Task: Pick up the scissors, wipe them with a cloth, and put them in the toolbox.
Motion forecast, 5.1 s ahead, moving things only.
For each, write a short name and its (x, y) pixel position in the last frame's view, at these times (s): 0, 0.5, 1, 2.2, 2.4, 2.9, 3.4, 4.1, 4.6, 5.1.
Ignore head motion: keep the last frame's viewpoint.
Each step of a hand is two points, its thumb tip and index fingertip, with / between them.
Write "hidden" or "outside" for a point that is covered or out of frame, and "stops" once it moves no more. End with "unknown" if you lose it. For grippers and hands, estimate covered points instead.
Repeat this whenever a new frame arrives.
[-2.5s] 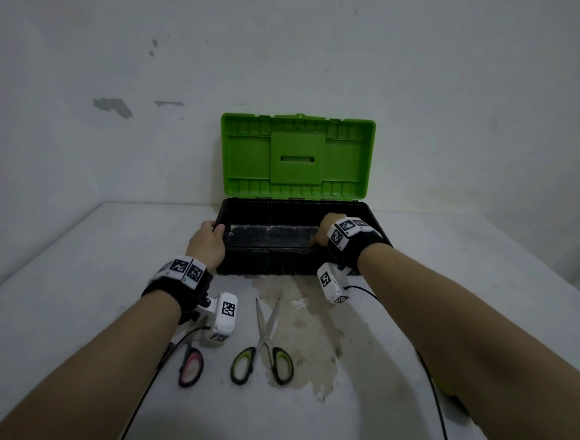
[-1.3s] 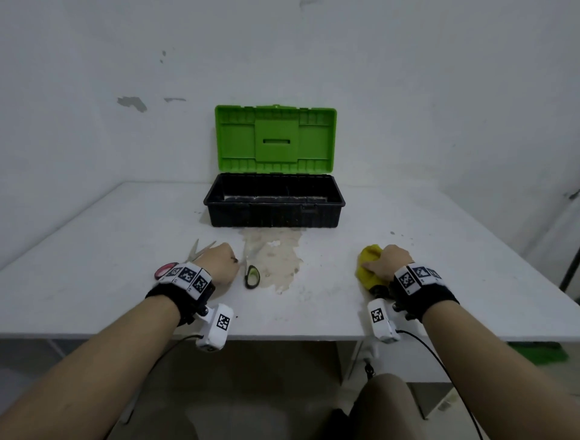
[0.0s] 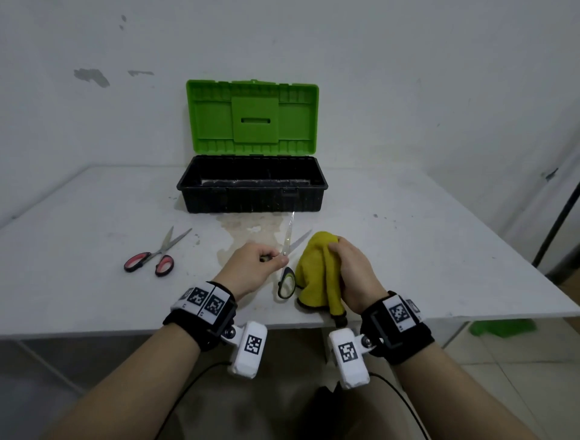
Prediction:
green-and-black-handled scissors: (285, 256) (282, 254) (287, 259) (297, 261) (295, 261) (294, 263) (288, 274) (283, 272) (288, 277) (290, 280)
yellow cloth: (319, 272) (328, 265) (304, 253) (340, 238) (324, 253) (347, 242) (338, 251) (315, 253) (301, 272) (312, 261)
left hand: (288, 255)/(285, 265) (284, 257)/(282, 268) (290, 258)/(287, 270) (299, 263)/(295, 275) (297, 264)/(294, 275) (294, 269)/(292, 281) (288, 278)/(283, 291) (284, 274)/(275, 287) (295, 288)/(281, 291) (293, 291)/(280, 295)
right hand: (331, 242)/(318, 247) (331, 234)/(323, 239) (295, 258)/(295, 245) (336, 229)/(338, 229) (317, 247)/(321, 245) (344, 232)/(346, 234) (334, 242)/(337, 245) (309, 258)/(307, 245) (294, 279)/(295, 272) (303, 259)/(305, 256)

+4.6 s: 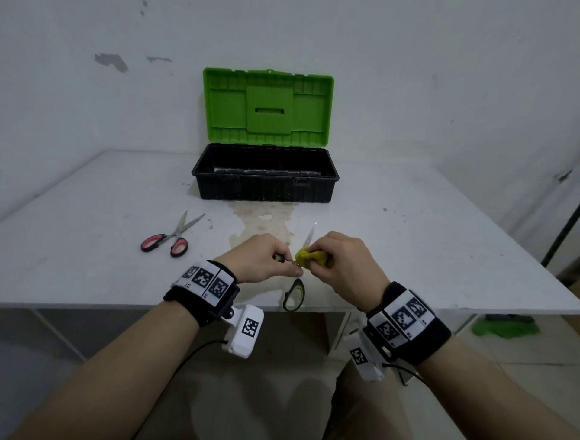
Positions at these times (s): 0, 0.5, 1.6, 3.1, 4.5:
green-and-black-handled scissors: (297, 264) (299, 267) (302, 267) (310, 249) (309, 246)
yellow cloth: (313, 258) (324, 247) (314, 258) (322, 250) (337, 251)
left hand: (305, 272)/(292, 275) (304, 275)/(291, 279) (307, 274)/(294, 278) (293, 252)/(296, 254) (303, 243)/(306, 257)
right hand: (306, 263)/(307, 257) (315, 245)/(317, 242) (308, 260)/(309, 255) (313, 250)/(318, 248) (327, 246)/(334, 255)

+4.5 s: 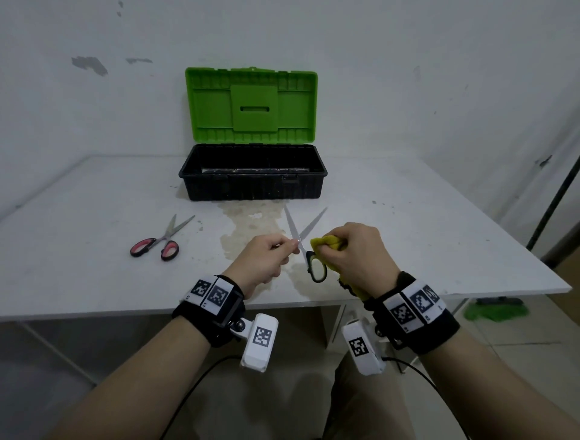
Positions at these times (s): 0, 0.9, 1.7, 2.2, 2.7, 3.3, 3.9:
green-and-black-handled scissors: (300, 242) (307, 254) (305, 248) (301, 244) (301, 236) (301, 235) (292, 230)
yellow cloth: (327, 245) (316, 246) (319, 260) (324, 253) (326, 253) (329, 262) (337, 259)
left hand: (293, 239)/(298, 253) (292, 250)/(296, 254) (289, 250)/(294, 251) (289, 246)/(293, 251) (301, 240)/(303, 247) (296, 238)/(306, 245) (291, 237)/(295, 241)
right hand: (318, 241)/(325, 250) (307, 249)/(310, 248) (310, 261)/(315, 262) (316, 253)/(318, 257) (313, 248)/(315, 247) (313, 244)/(313, 245) (321, 239)/(323, 243)

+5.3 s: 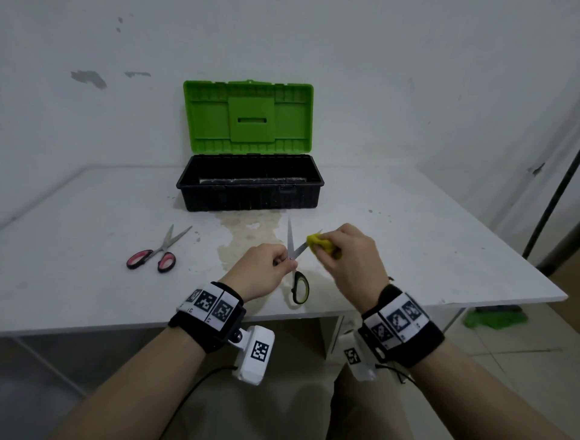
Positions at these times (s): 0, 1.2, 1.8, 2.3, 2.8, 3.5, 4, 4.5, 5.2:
green-and-black-handled scissors: (293, 259) (293, 256) (283, 258) (286, 247) (293, 246) (288, 245) (287, 245) (283, 241) (288, 247)
yellow cloth: (321, 242) (307, 249) (322, 243) (320, 243) (319, 243) (316, 242) (316, 242) (310, 246) (318, 237)
left hand: (296, 259)/(282, 271) (296, 258)/(288, 270) (284, 261)/(276, 260) (281, 252)/(282, 246) (285, 249)/(282, 243) (281, 228)/(285, 234) (269, 225)/(276, 231) (257, 215)/(265, 229) (265, 219)/(268, 232)
right hand: (313, 246)/(317, 240) (299, 251)/(301, 245) (314, 242)/(317, 240) (312, 242)/(313, 238) (312, 241)/(311, 237) (308, 241)/(308, 236) (310, 241)/(307, 236) (302, 246)/(303, 238) (308, 239)/(311, 232)

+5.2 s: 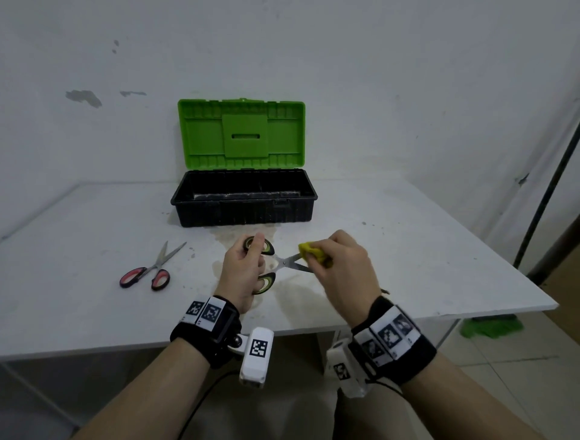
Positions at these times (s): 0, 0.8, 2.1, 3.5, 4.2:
yellow cloth: (313, 252) (317, 251) (290, 263) (295, 263) (295, 260)
left hand: (260, 235)/(263, 248) (262, 235)/(269, 248) (269, 236)/(276, 251) stops
right hand: (303, 254)/(306, 247) (310, 249)/(315, 249) (286, 263)/(291, 264) (289, 267)/(295, 269) (289, 264)/(293, 262)

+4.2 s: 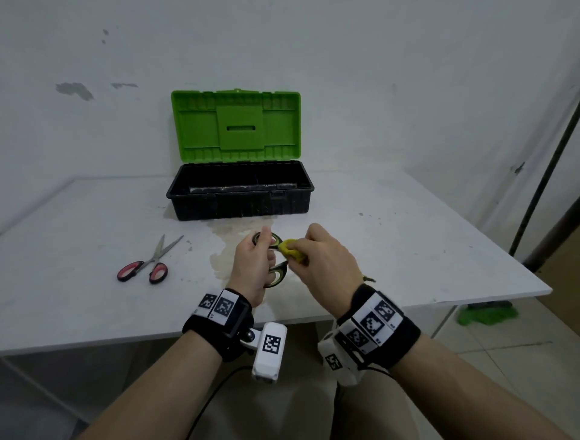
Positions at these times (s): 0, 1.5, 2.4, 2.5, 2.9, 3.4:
green-and-black-handled scissors: (284, 257) (283, 237) (299, 223) (298, 220) (307, 216) (296, 213)
yellow cloth: (291, 249) (319, 244) (351, 252) (383, 248) stops
left hand: (266, 227)/(273, 242) (252, 220)/(262, 230) (264, 207)/(276, 220) (263, 206)/(275, 219) (270, 205)/(284, 217) (272, 236)/(276, 233)
right hand: (286, 255)/(290, 252) (312, 249)/(316, 250) (342, 236)/(347, 224) (339, 229)/(343, 226) (300, 237)/(298, 243) (307, 225)/(304, 232)

